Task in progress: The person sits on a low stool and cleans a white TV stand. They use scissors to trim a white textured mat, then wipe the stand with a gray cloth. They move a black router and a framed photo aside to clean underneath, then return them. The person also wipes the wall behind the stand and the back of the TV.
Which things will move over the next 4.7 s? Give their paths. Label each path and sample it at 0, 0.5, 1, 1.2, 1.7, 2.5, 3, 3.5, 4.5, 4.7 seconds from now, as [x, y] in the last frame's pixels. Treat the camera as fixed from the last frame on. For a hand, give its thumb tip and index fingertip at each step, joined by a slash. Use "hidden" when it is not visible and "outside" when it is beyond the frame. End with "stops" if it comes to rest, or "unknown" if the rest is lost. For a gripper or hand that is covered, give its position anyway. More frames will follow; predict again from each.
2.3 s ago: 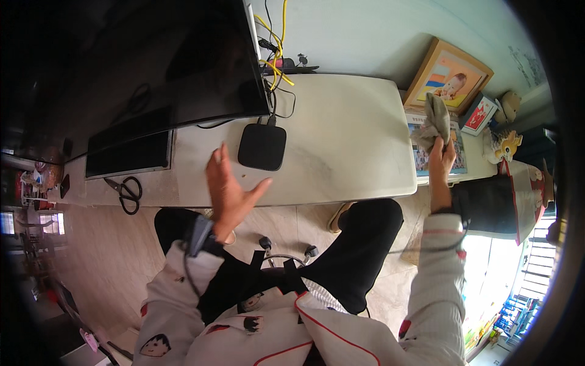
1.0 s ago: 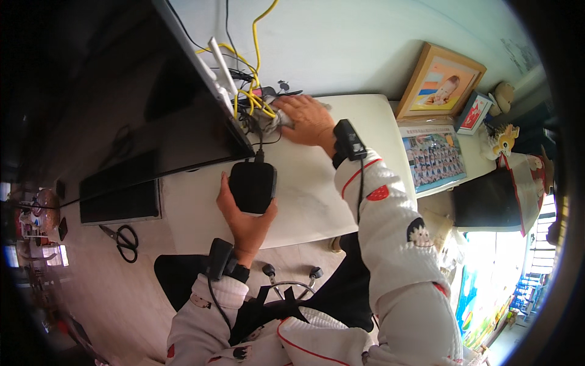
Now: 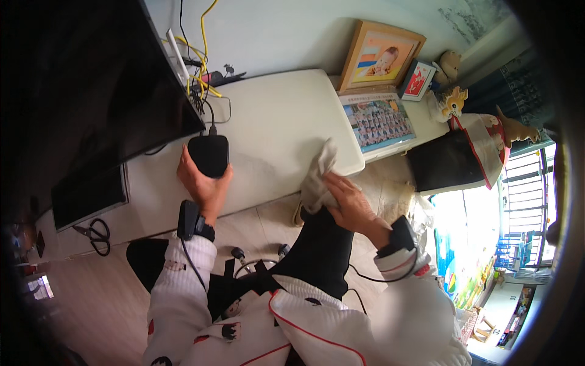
gray cloth: [318, 178] [281, 150] [212, 170] [206, 176] [208, 169] [161, 155] [171, 197] [315, 168] [251, 171] [251, 171]
small black router box: [208, 156] [217, 145] [235, 123] [232, 127] [202, 140] stops
black scissors: [94, 235] [94, 235] [94, 235] [94, 235] [94, 235] [94, 235] [94, 235] [94, 235] [103, 240] [106, 240]
left hand: [225, 166]/[185, 145] [239, 152]/[195, 137] [258, 131]/[221, 117] [252, 136]/[216, 121] [175, 163]/[162, 160] [155, 232]/[138, 221] [145, 239]/[133, 230] [144, 242]/[133, 234] [108, 247]/[111, 244] [109, 249]/[112, 247]
right hand: [330, 199]/[328, 174] [275, 188]/[270, 163] [224, 189]/[221, 174] [224, 204]/[221, 186] [185, 207]/[176, 180] [146, 174]/[147, 158] [183, 230]/[168, 217] [318, 189]/[308, 173] [210, 216]/[197, 201] [208, 213]/[198, 197]

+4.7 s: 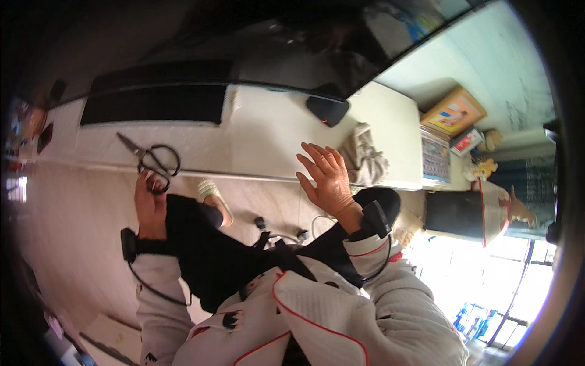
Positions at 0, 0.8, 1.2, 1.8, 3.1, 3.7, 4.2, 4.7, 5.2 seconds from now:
gray cloth: [364, 156] [390, 152] [394, 152] [402, 154] [402, 140] [402, 140] [402, 140] [402, 140] [401, 127]
small black router box: [327, 109] [327, 109] [330, 108] [311, 120] [313, 126] [313, 126] [312, 125] [311, 125] [316, 118]
left hand: [143, 173]/[147, 172] [229, 151]/[203, 130] [323, 124]/[299, 93] [308, 136]/[279, 108] [302, 155]/[284, 117] [307, 152]/[283, 118] [310, 149]/[282, 116] [310, 147]/[283, 113] [313, 147]/[284, 111]
right hand: [305, 175]/[305, 156] [371, 155]/[378, 138] [370, 155]/[377, 138] [370, 153]/[380, 137] [299, 70]/[304, 58] [382, 50]/[379, 47] [445, 0]/[430, 12] outside/[445, 15] [423, 23]/[446, 11]

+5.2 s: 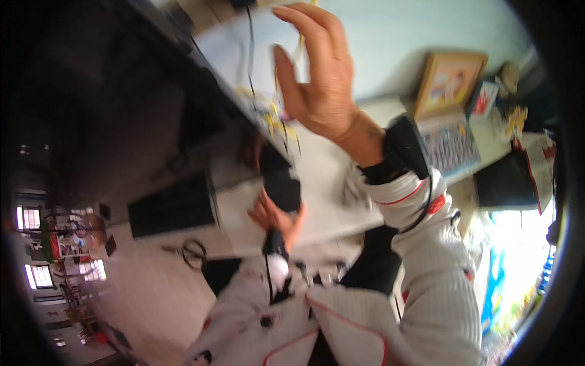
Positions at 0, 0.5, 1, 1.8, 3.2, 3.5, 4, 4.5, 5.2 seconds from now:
gray cloth: [361, 167] [360, 151] outside [149, 6] outside outside [318, 58] [288, 94] [254, 83]
small black router box: [282, 189] [283, 196] [281, 198] [283, 197] [281, 196] [281, 195] [281, 196] [281, 199] [285, 209]
right hand: [279, 63]/[280, 22] [378, 148]/[377, 143] [212, 10]/outside [129, 61]/[125, 63] outside outside [295, 65]/[307, 50] [280, 115]/[278, 91] [249, 108]/[261, 83]

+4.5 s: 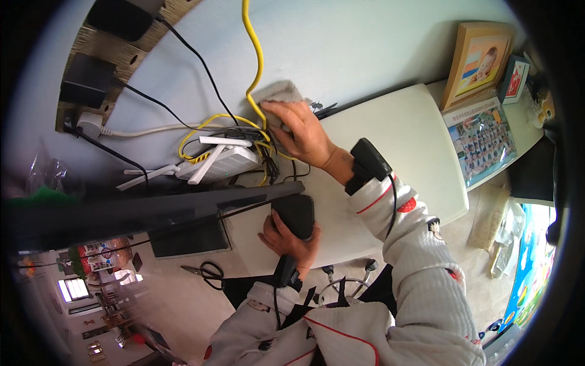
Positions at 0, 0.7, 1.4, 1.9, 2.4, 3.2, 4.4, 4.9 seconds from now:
gray cloth: [279, 102] [197, 109] [175, 120] [106, 125] [101, 134] [105, 135] [283, 199] [356, 145]
small black router box: [294, 216] [300, 226] [301, 224] [304, 230] [303, 232] [294, 216] [298, 230] [290, 212]
right hand: [277, 126]/[267, 100] [204, 161]/[207, 128] [171, 159]/[161, 148] [123, 163]/[98, 153] [95, 143]/[87, 127] [111, 129]/[92, 123] [289, 199]/[269, 148] [361, 154]/[361, 142]

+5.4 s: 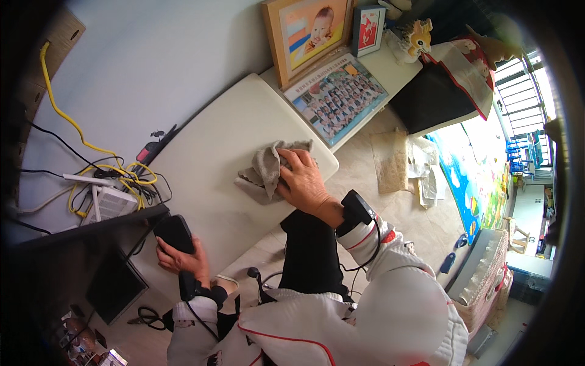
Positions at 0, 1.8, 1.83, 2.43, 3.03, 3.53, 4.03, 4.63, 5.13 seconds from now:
gray cloth: [270, 171] [263, 265] stops
laminated group photo: [336, 99] [340, 96] [342, 98] [362, 117] [350, 181] [266, 188] [187, 88] [191, 84] [197, 80]
left hand: [191, 238]/[156, 237] [188, 233]/[156, 233] [188, 233]/[156, 233] [182, 231]/[154, 236] [227, 235]/[210, 217] [211, 198]/[219, 189] [153, 75]/[152, 83] [156, 74]/[158, 68] [154, 69]/[156, 59]
right hand: [278, 183]/[277, 171] [328, 140]/[336, 117] [332, 143]/[341, 122] [374, 142]/[371, 143] [374, 223]/[368, 220] [300, 235]/[299, 223] [296, 227]/[297, 223] stops

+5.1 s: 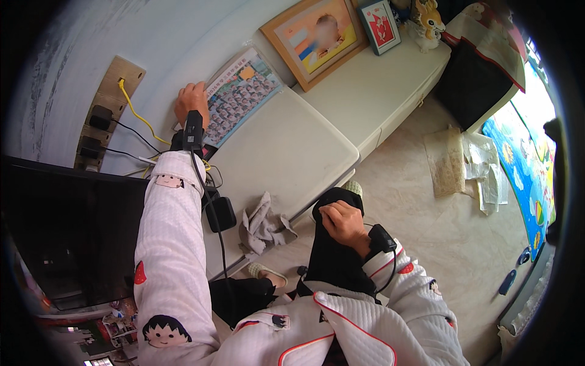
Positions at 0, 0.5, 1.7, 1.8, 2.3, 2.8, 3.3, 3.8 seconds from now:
left hand: [203, 91]/[204, 84] [221, 108]/[217, 102] [191, 86]/[191, 91] [195, 88]/[193, 93] [199, 93]/[198, 92] [209, 107]/[199, 92] [288, 169]/[277, 151] [278, 167]/[255, 154]
right hand: [325, 215]/[324, 210] [325, 215]/[323, 210] [326, 214]/[325, 210] [327, 214]/[325, 210] [327, 214]/[326, 210] [327, 214]/[326, 210] [322, 172]/[322, 165] [275, 67]/[281, 56]

